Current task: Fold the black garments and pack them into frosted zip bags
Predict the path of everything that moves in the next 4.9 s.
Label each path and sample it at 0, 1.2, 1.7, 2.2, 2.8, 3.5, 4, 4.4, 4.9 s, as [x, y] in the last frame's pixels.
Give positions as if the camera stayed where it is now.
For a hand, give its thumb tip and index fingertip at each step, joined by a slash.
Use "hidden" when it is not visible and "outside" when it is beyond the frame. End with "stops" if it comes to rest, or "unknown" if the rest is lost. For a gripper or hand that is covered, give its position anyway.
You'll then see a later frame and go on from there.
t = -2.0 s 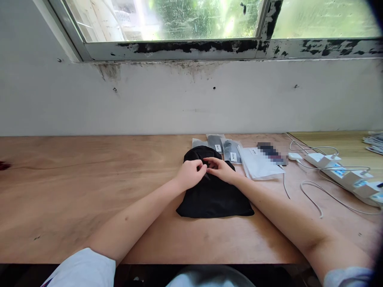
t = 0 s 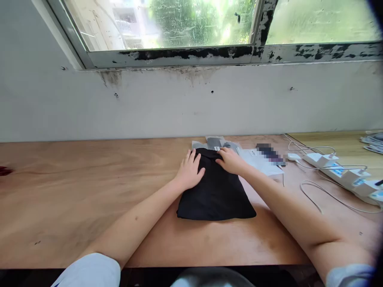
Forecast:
black garment: [214, 185] [214, 194] stops
frosted zip bag: [199, 145] [200, 145] [186, 121] [206, 158] [206, 158] [205, 158] [199, 156] [195, 157] [200, 160]
left hand: [203, 168]/[199, 155] [198, 141]/[197, 147] [185, 128]/[186, 124] [208, 173]/[207, 159] [202, 169]/[209, 162] [203, 169]/[209, 167] [184, 154]/[188, 155] [174, 154]/[179, 154] [194, 166]/[194, 159]
right hand: [217, 160]/[215, 154] [204, 176]/[199, 166] [204, 176]/[199, 165] [213, 168]/[208, 165] [210, 170]/[207, 169] [211, 169]/[206, 168] [217, 160]/[212, 160] stops

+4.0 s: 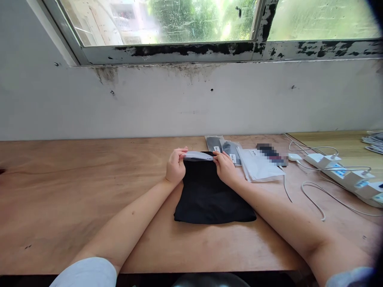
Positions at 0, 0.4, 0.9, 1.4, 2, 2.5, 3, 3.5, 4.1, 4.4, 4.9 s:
frosted zip bag: [199, 156] [194, 158] [199, 161] [196, 157] [205, 169] [205, 160] [208, 158] [250, 142] [260, 157] [257, 162] [254, 167]
left hand: [182, 155]/[187, 155] [173, 154]/[178, 154] [193, 167]/[193, 159] [181, 159]/[182, 154] [190, 163]/[190, 150] [197, 169]/[188, 149] [200, 174]/[198, 167] [197, 167]/[196, 166] [196, 166]/[193, 157] [196, 167]/[194, 157] [196, 167]/[196, 161]
right hand: [217, 160]/[212, 160] [215, 161]/[212, 162] [215, 161]/[212, 161] [215, 161]/[213, 161] [214, 155]/[211, 153] [217, 150]/[216, 153] [220, 147]/[218, 151] [260, 129]/[261, 129] [265, 155]/[265, 144] [267, 163]/[262, 151] [243, 148]/[244, 143]

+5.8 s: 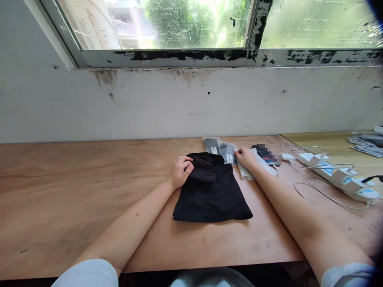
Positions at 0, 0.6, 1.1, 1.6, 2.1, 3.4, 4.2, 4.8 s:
black garment: [203, 169] [203, 170] [203, 170] [203, 170] [203, 170] [195, 166] [202, 164] [198, 163]
left hand: [192, 165]/[194, 170] [191, 165]/[194, 169] [191, 165]/[194, 170] [192, 165]/[194, 169] [194, 169]/[196, 158] [190, 149]/[189, 142] [207, 171]/[203, 165] [190, 161]/[196, 157]
right hand: [235, 152]/[236, 154] [237, 154]/[239, 157] [238, 153]/[239, 156] [240, 154]/[238, 156] [237, 150]/[237, 148] [211, 185]/[196, 155] [204, 167]/[202, 151] [209, 172]/[207, 161]

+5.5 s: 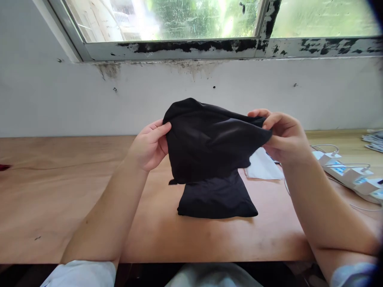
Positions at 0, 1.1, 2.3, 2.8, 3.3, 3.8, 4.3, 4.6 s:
black garment: [211, 141] [212, 176] [214, 188] stops
frosted zip bag: [217, 141] [217, 141] [212, 139] [211, 136] [215, 135] [211, 161] [201, 154] [204, 154]
left hand: [173, 124]/[178, 123] [192, 205]/[196, 207] unknown
right hand: [259, 141]/[266, 133] [235, 207]/[232, 200] [212, 144]/[214, 145] [210, 142]/[210, 142] [213, 132]/[217, 135] [228, 161]/[224, 161] [208, 172]/[204, 169] [209, 174]/[205, 174]

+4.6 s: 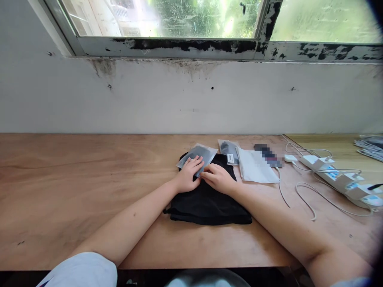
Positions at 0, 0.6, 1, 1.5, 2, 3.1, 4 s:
left hand: [199, 178]/[206, 163] [199, 171]/[203, 173] [189, 165]/[191, 167] [183, 159]/[185, 163] [179, 156]/[184, 155] [196, 168]/[197, 159] [194, 167]/[196, 159]
right hand: [204, 177]/[201, 177] [206, 171]/[202, 171] [216, 164]/[210, 163] [217, 163]/[212, 163] [217, 162]/[214, 163] [213, 165]/[212, 163] [216, 163]/[214, 163]

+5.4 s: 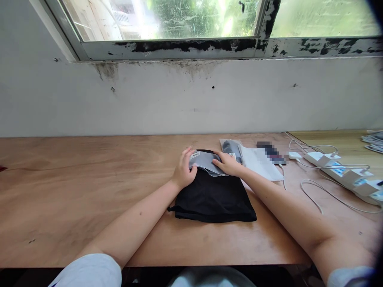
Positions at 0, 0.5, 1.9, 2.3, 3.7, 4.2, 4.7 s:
frosted zip bag: [206, 163] [207, 158] [263, 159] [260, 161] [254, 165] stops
left hand: [194, 164]/[195, 152] [191, 163]/[193, 154] [195, 163]/[195, 157] [196, 163]/[196, 158] [208, 182]/[206, 171] [212, 179]/[213, 176] [198, 145]/[196, 144]
right hand: [214, 159]/[212, 153] [217, 155]/[215, 148] [265, 156]/[269, 153] [260, 162]/[267, 157] [236, 151]/[238, 145] [234, 150]/[233, 145] [214, 170]/[204, 151]

